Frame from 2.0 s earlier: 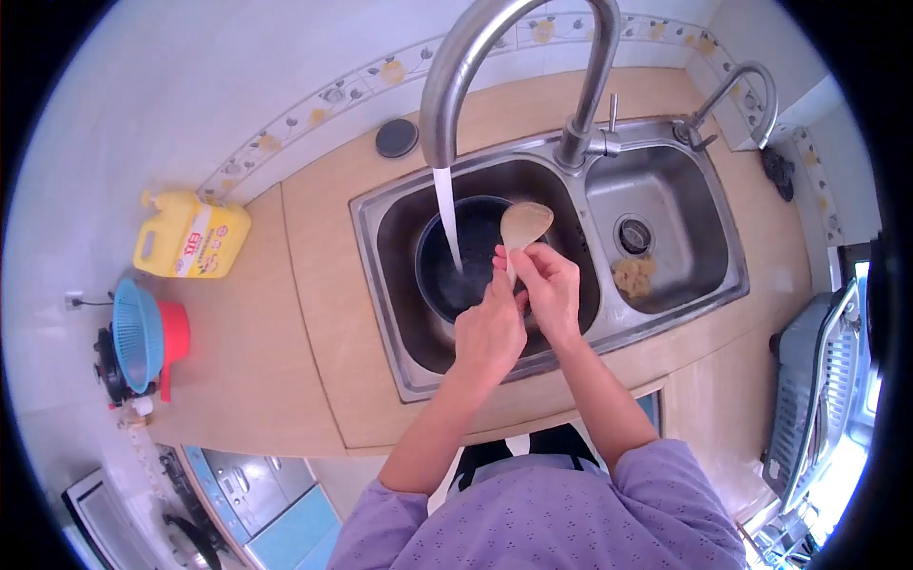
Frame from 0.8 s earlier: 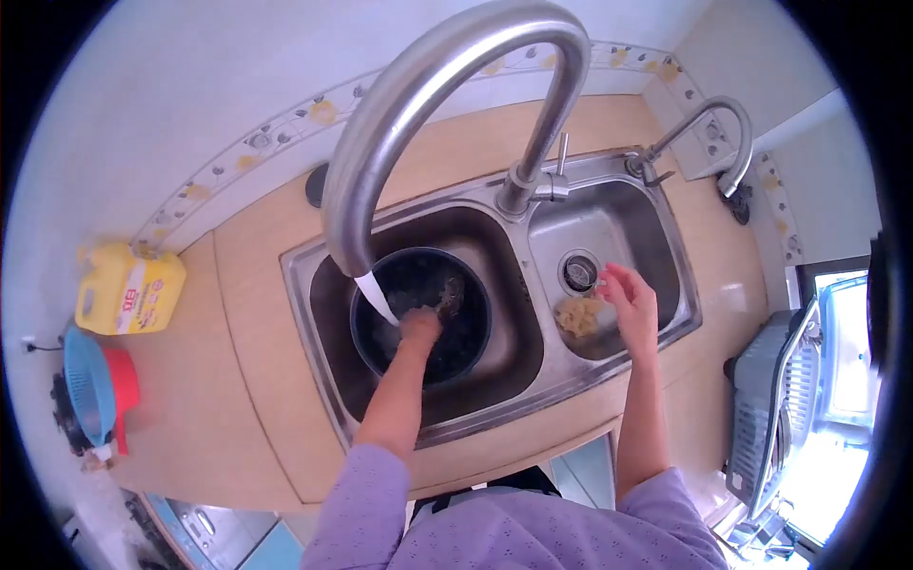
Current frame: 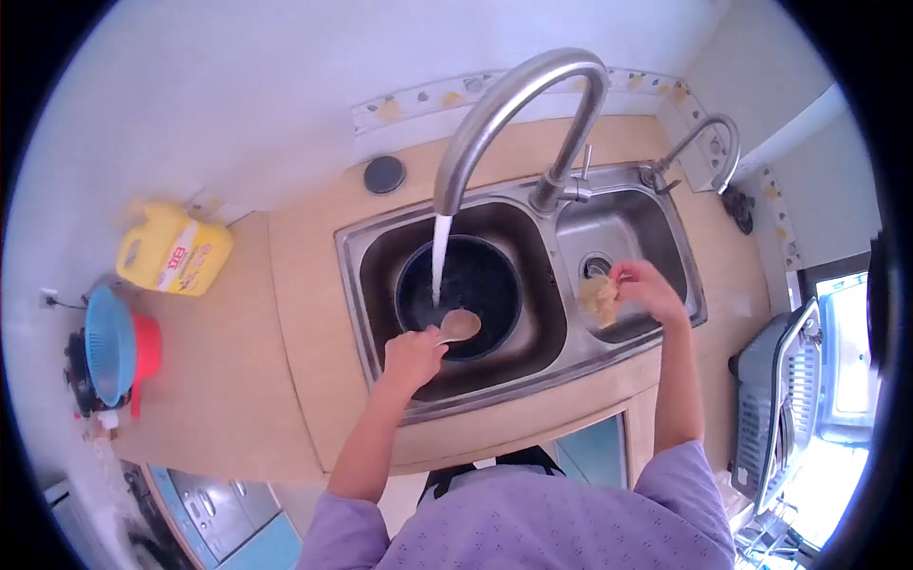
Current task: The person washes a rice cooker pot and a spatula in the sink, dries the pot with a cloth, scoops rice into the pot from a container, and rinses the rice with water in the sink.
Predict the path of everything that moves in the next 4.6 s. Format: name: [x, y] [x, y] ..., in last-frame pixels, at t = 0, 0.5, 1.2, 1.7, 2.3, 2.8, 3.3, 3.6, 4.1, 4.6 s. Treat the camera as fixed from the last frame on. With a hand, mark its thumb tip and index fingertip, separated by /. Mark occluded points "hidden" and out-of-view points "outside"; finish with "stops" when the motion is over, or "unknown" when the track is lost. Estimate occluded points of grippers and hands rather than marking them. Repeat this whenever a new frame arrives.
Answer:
beige rice spatula: [456, 328] [372, 308] [379, 292] [398, 275] stops
yellow dishcloth: [598, 299] [465, 285] [478, 271] [430, 330] [475, 269] [446, 281] [444, 283] [480, 316] [469, 252] [430, 258]
left hand: [446, 347]/[436, 339] [394, 330]/[394, 333] [405, 314]/[391, 298] [399, 296]/[394, 290] [408, 289]/[399, 291] [408, 286]/[399, 287] [406, 287]/[400, 287] [406, 285]/[398, 287] [408, 293]/[398, 286] [407, 286]/[400, 284]
right hand: [620, 294]/[614, 286] [465, 285]/[475, 271] [488, 269]/[485, 269] [431, 331]/[434, 329] [482, 301]/[471, 288] [582, 192]/[587, 175] [444, 295]/[435, 283] [488, 330]/[485, 323] [465, 249]/[464, 245] [423, 256]/[418, 256]

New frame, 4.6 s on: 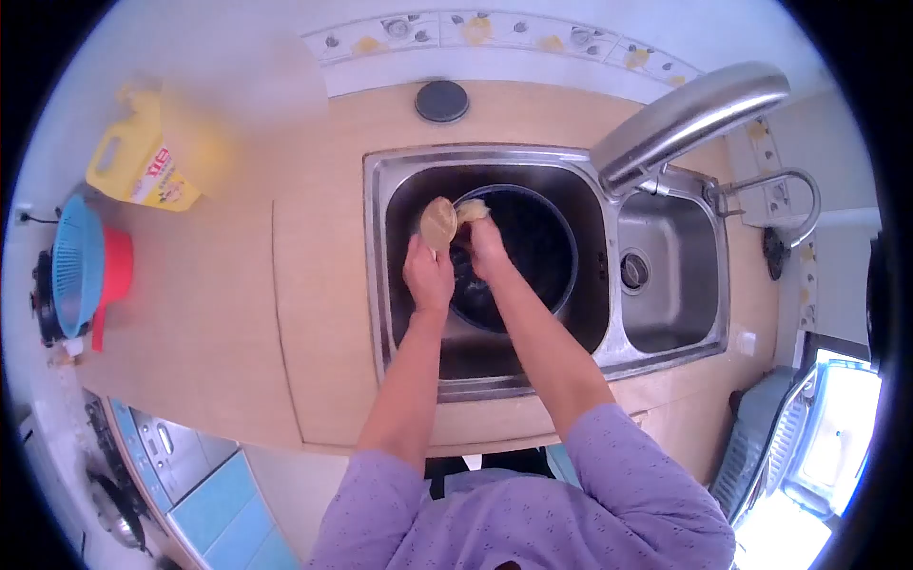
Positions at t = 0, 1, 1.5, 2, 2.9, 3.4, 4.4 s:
beige rice spatula: [437, 229] [440, 225] [441, 225] [437, 224] [435, 222] [429, 245] [413, 241]
yellow dishcloth: [472, 212] [531, 266] [513, 218] [467, 217] [467, 277] [707, 241] [655, 245]
left hand: [443, 240]/[435, 236] [448, 244]/[433, 234] [448, 250]/[437, 239] [456, 233]/[443, 229] [458, 238]/[437, 239] [457, 275]/[432, 271] [432, 251]/[428, 260]
right hand: [465, 207]/[457, 207] [528, 295]/[527, 289] [518, 217]/[517, 210] [472, 222]/[464, 216] [486, 287]/[479, 259] [792, 301]/[776, 255] [577, 275]/[587, 240]

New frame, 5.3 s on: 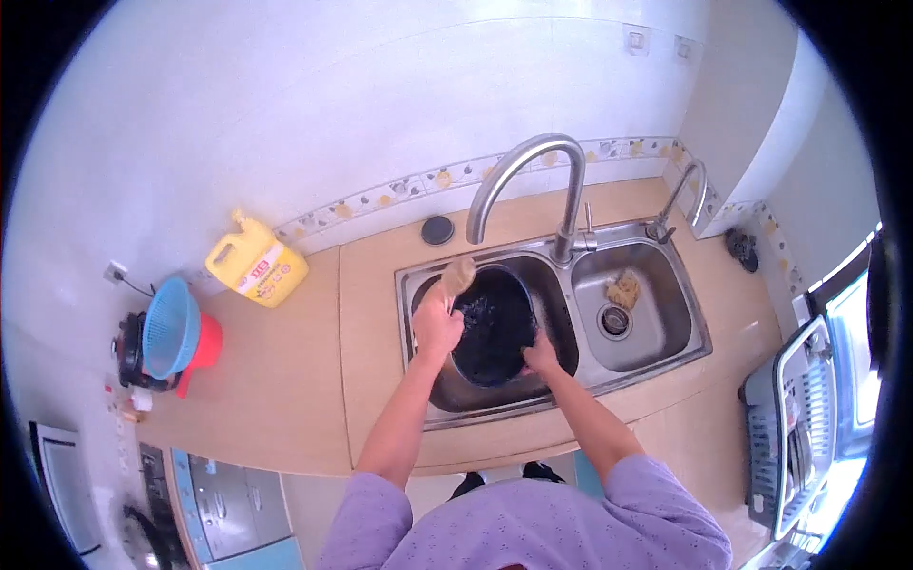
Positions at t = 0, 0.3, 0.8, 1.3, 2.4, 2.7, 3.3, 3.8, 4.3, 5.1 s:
gold rice cooker pot with black interior: [489, 325] [459, 300] [463, 291] [444, 299] [401, 315] [424, 358] [391, 332] [411, 333] [458, 342] [481, 328]
beige rice spatula: [455, 282] [499, 332] [490, 369] [477, 380] [431, 347] [571, 300] [766, 272] [836, 326] [834, 339] [828, 349]
left hand: [454, 309]/[446, 291] [474, 332]/[477, 324] [462, 353]/[469, 348] [448, 365]/[454, 362] [395, 330]/[406, 322] [373, 315]/[373, 309] [328, 306]/[321, 299] [347, 308]/[343, 302] [400, 325]/[393, 321] [455, 374]/[456, 384]
right hand: [525, 350]/[533, 332] [481, 332]/[482, 329] [469, 295]/[460, 291] [472, 313]/[464, 313] [482, 356]/[442, 345] [628, 290]/[607, 260] [798, 287]/[801, 280] [846, 344]/[850, 344] [839, 330]/[845, 335] [565, 339]/[527, 351]

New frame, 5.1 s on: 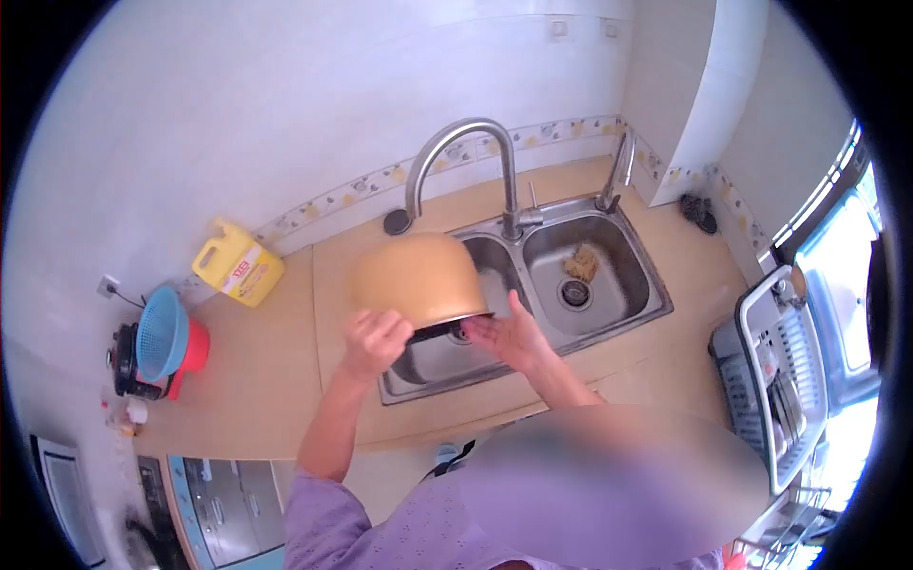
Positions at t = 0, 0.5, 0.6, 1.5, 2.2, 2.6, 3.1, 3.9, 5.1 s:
gold rice cooker pot with black interior: [418, 284] [299, 349] [296, 314] hidden hidden hidden hidden hidden hidden
left hand: [400, 327]/[400, 333] [265, 384]/[243, 351] [253, 337]/[259, 312] unknown
right hand: [506, 297]/[472, 312] [364, 368]/[351, 356] [351, 358]/[339, 337] unknown

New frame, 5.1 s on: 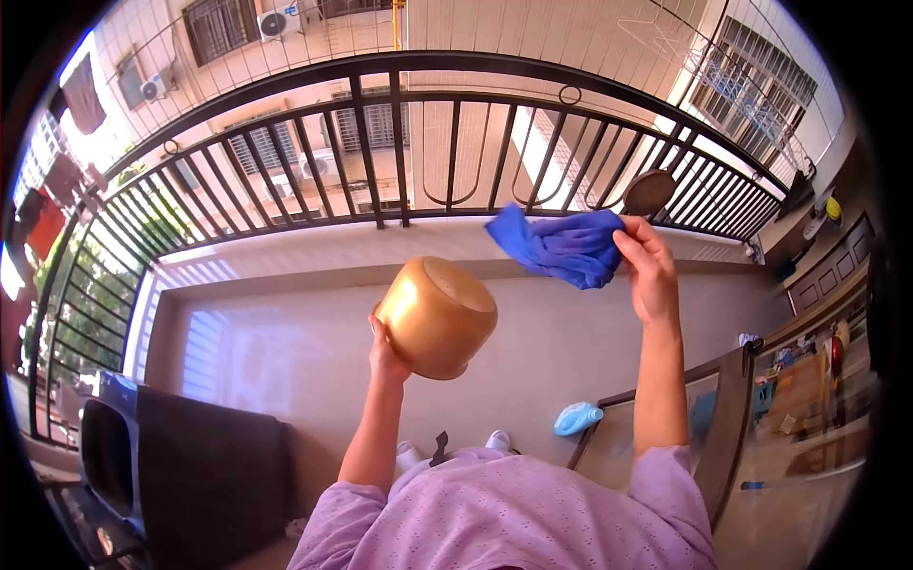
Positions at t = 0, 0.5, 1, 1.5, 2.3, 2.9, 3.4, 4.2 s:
gold rice cooker pot with black interior: [435, 318] [447, 318] [457, 310] [460, 279] [525, 331] [554, 311] [467, 238] [466, 252]
blue cloth: [564, 245] [447, 285] [486, 258] [493, 302] [502, 242] [491, 272] [481, 296] [545, 262]
left hand: [371, 318]/[395, 309] [375, 320]/[408, 306] [383, 318]/[410, 303] [427, 286]/[452, 282] [506, 351]/[500, 339] [493, 312]/[499, 298] [437, 255]/[442, 248] [386, 293]/[408, 270]
right hand: [622, 235]/[610, 229] [440, 281]/[443, 244] [479, 241]/[480, 211] [473, 351]/[491, 307] [490, 231]/[481, 248] [556, 259]/[545, 234] [506, 294]/[517, 273] [563, 237]/[566, 204]

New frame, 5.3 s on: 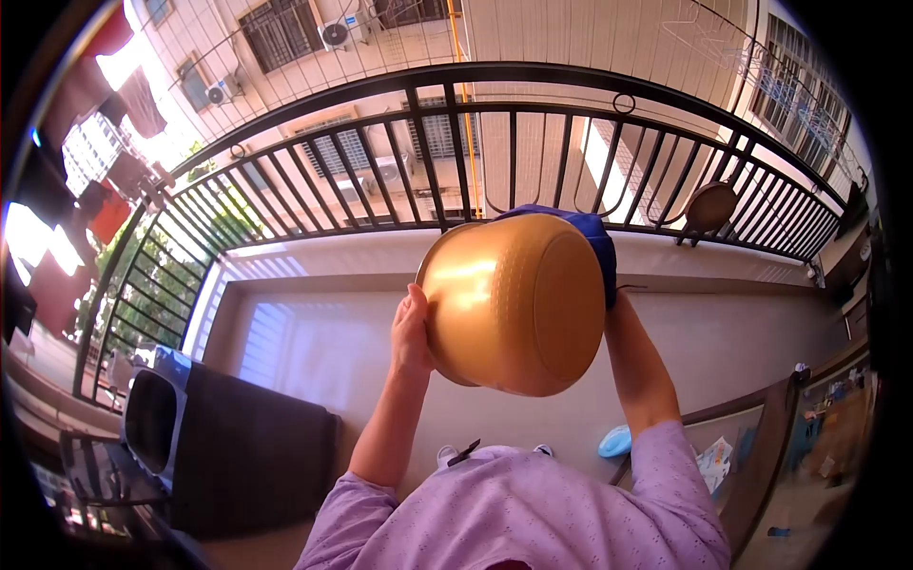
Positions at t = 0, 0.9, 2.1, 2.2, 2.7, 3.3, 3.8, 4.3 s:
gold rice cooker pot with black interior: [511, 305] [408, 374] [364, 522] [378, 525] outside outside outside hidden
blue cloth: [588, 238] [322, 441] [128, 371] [154, 379] [163, 397] [167, 487] hidden hidden
left hand: [406, 284]/[441, 284] [441, 384]/[440, 385] [362, 515]/[369, 524] [375, 526]/[383, 535] outside outside outside unknown
right hand: [553, 249]/[539, 234] [360, 436]/[351, 429] [111, 336]/[114, 337] [135, 351]/[135, 336] [170, 373]/[160, 360] outside outside unknown

